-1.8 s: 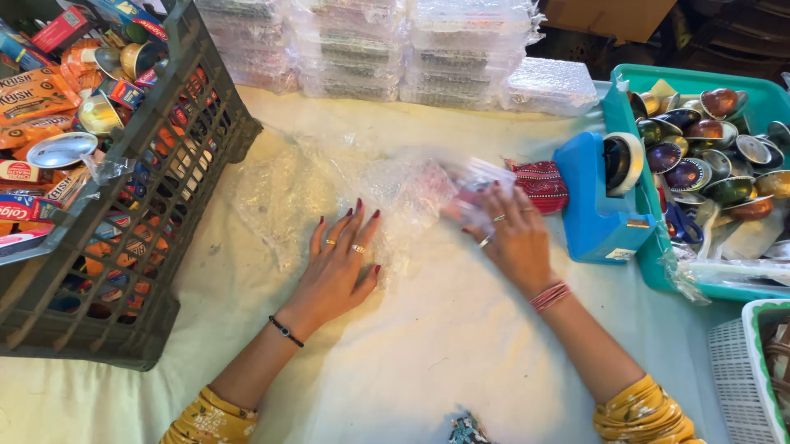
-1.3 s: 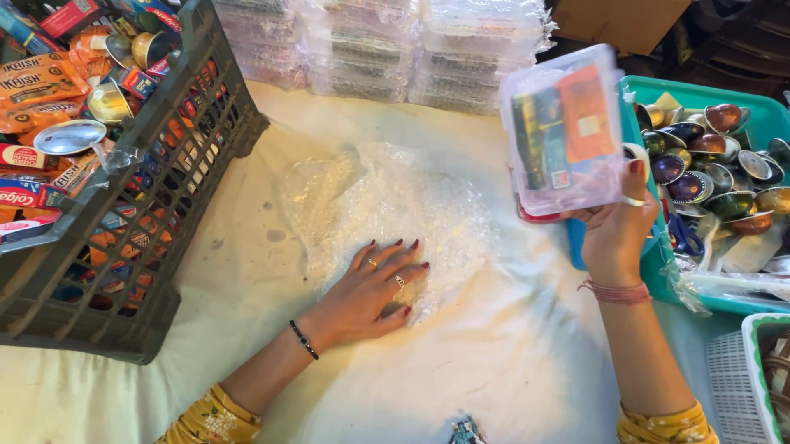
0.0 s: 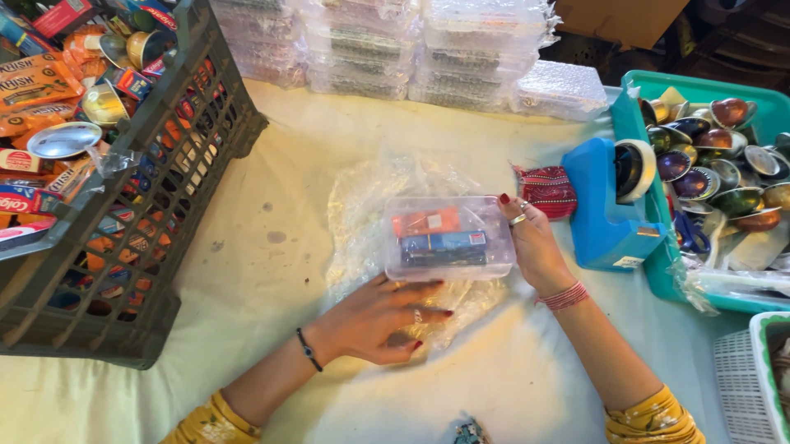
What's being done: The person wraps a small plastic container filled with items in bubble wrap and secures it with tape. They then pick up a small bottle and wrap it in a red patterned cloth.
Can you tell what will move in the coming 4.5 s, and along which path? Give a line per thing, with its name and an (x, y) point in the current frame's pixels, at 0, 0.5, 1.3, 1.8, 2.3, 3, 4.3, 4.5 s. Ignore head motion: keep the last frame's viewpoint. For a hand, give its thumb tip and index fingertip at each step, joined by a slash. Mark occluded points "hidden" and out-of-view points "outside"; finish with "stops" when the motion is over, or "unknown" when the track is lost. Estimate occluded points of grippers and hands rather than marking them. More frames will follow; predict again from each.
clear plastic container with items: (448, 237) (440, 194) (399, 230) (403, 234) (414, 244) (414, 244) (425, 235) (425, 229)
bubble wrap sheet: (417, 253) (418, 264) (389, 239) (390, 237) (398, 239) (404, 228) stops
left hand: (414, 346)/(446, 317) (352, 234)/(333, 220) (314, 213)/(311, 208) (314, 213)/(300, 197) (342, 172)/(320, 172) (311, 159)/(321, 173) (435, 324)/(428, 281) (421, 330)/(426, 315)
right hand: (508, 201)/(492, 204) (517, 190)/(497, 183) (450, 190)/(438, 189) (474, 240)/(461, 221) (452, 199)/(460, 156) (491, 164)/(490, 165) (446, 283)/(431, 216) (443, 278)/(436, 213)

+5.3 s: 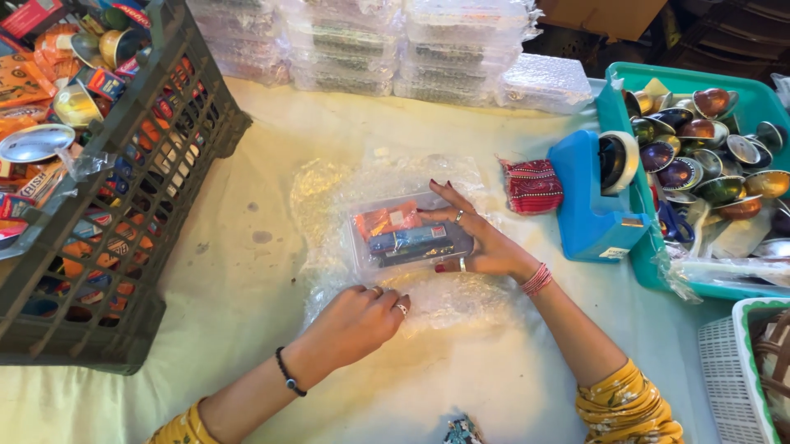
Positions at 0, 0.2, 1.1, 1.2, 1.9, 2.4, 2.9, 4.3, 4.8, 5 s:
bubble wrap sheet: (401, 237) (401, 235) (390, 214) (392, 214) (397, 213) (401, 214) (397, 216) (407, 226) (414, 223) (414, 224)
left hand: (385, 319)/(396, 303) (381, 306)/(397, 297) (359, 233)/(351, 227) (357, 230)/(351, 226) (438, 286)/(414, 235) (435, 284)/(418, 231) (437, 286)/(420, 233) (406, 273)/(399, 231) (413, 274)/(405, 233) (416, 273)/(405, 235)
right hand: (437, 274)/(421, 217) (446, 274)/(421, 215) (451, 220)/(458, 217) (453, 222)/(462, 212) (461, 229)/(469, 220) (488, 149)/(490, 140) (409, 150)/(408, 145) (421, 281)/(418, 264) (425, 267)/(417, 259) (429, 266)/(419, 258)

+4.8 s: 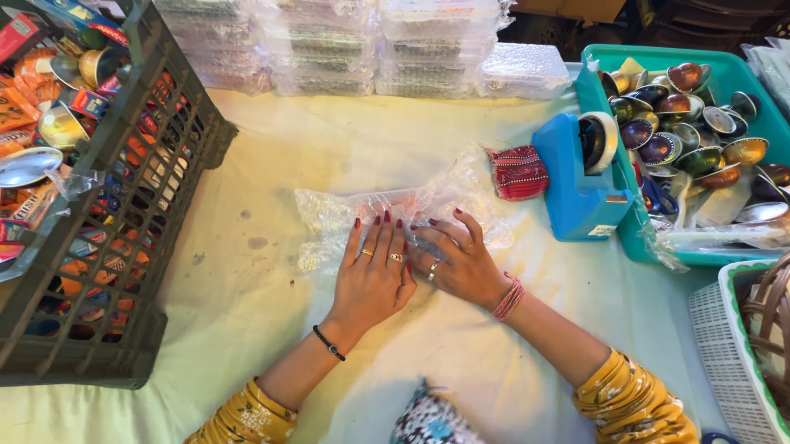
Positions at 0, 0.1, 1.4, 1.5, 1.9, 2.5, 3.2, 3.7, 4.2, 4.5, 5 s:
clear plastic container with items: (407, 226) (407, 226) (413, 229) (412, 224) (415, 240) (414, 243) (414, 251) (409, 253) (411, 253) (411, 253) (418, 259)
bubble wrap sheet: (405, 218) (405, 220) (415, 236) (415, 236) (416, 244) (418, 255) (419, 259) (415, 262) (416, 262) (416, 262) (423, 270)
left hand: (407, 269)/(396, 229) (410, 268)/(397, 231) (388, 185)/(373, 184) (390, 181)/(372, 188) (363, 159)/(358, 167) (345, 154)/(345, 154) (364, 179)/(367, 173) (368, 174)/(365, 169) (378, 176)/(376, 176) (368, 161)/(355, 159) (392, 208)/(364, 218)
right hand: (419, 261)/(410, 254) (423, 259)/(412, 252) (452, 203)/(448, 192) (438, 213)/(446, 188) (445, 222)/(450, 185) (445, 234)/(441, 196) (424, 226)/(425, 181) (408, 232)/(398, 215) (413, 230)/(401, 214) (407, 243)/(391, 208) (409, 232)/(404, 193)

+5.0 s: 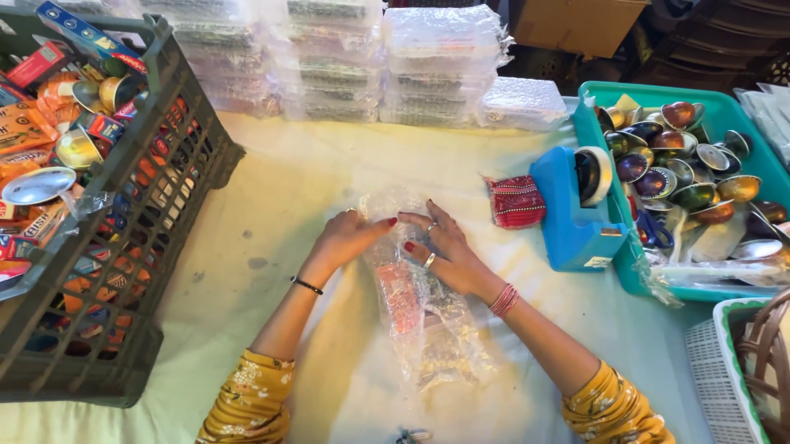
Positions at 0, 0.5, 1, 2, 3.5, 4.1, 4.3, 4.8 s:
clear plastic container with items: (415, 279) (415, 270) (430, 299) (427, 301) (422, 295) stops
bubble wrap sheet: (420, 290) (420, 286) (434, 314) (432, 318) (421, 314) stops
left hand: (391, 228)/(363, 237) (398, 213)/(391, 203) (420, 234)/(422, 212) (414, 231)/(416, 225) (408, 229)/(422, 231) (409, 228)/(412, 223) stops
right hand: (406, 252)/(402, 214) (419, 245)/(415, 210) (438, 215)/(435, 204) (432, 232)/(434, 205) (435, 225)/(432, 219) (429, 231)/(425, 224) stops

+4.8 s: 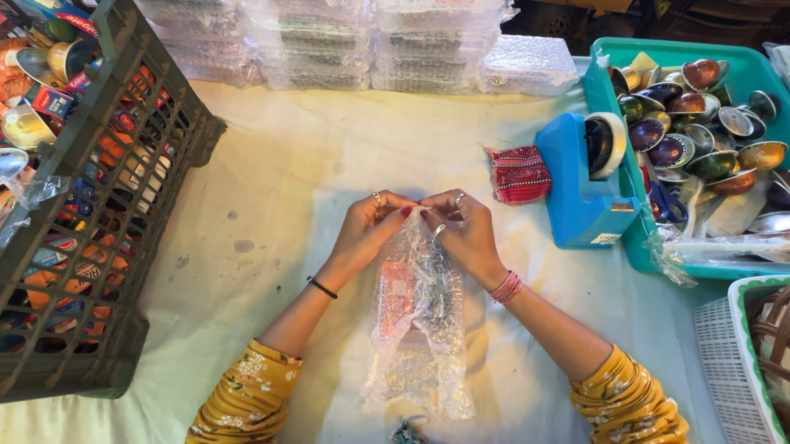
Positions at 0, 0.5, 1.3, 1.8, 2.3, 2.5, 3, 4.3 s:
clear plastic container with items: (420, 285) (418, 286) (414, 221) (419, 228) (421, 228) (420, 223) (418, 229) (409, 232)
bubble wrap sheet: (420, 308) (420, 310) (412, 244) (416, 243) (419, 244) (417, 245) (413, 251) (404, 250)
left hand: (402, 215)/(410, 208) (408, 219)/(413, 212) (401, 192)/(407, 181) (407, 201)/(411, 186) (416, 209)/(421, 195) (414, 231)/(424, 187) (399, 213)/(415, 187) (404, 210)/(421, 195)
right hand: (425, 216)/(425, 206) (427, 220)/(418, 207) (434, 209)/(438, 176) (441, 208)/(437, 181) (438, 204)/(444, 190) (438, 203)/(439, 197) (435, 213)/(434, 187) (429, 220)/(432, 215)

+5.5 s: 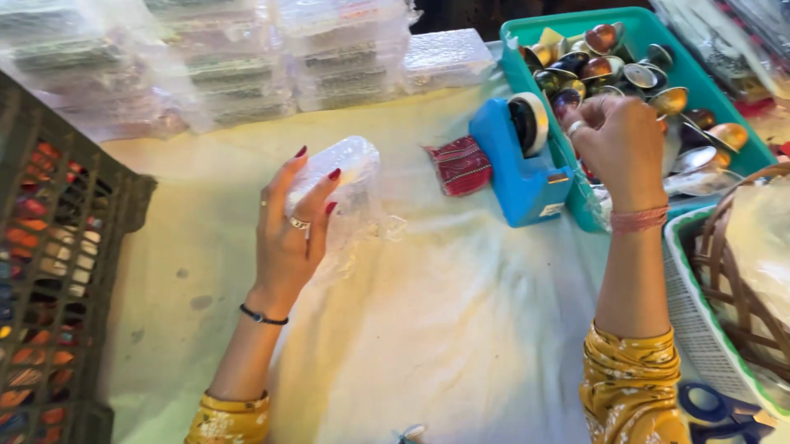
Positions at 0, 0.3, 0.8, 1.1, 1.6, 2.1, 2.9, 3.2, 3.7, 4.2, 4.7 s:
strip of clear tape: hidden (540, 142) (549, 148) (555, 146) (550, 163) (559, 172) (562, 173) (558, 185) (373, 188) (358, 191) (350, 189)
right hand: (567, 108)/(575, 113) (560, 156)/(551, 164) (559, 158)/(561, 162) (567, 154)/(566, 152) (565, 172)/(575, 161) (562, 190)/(579, 170) (571, 198)/(583, 168) (565, 196)/(574, 173) (371, 204)/(393, 180) (354, 200)/(379, 177) (346, 198)/(369, 174)

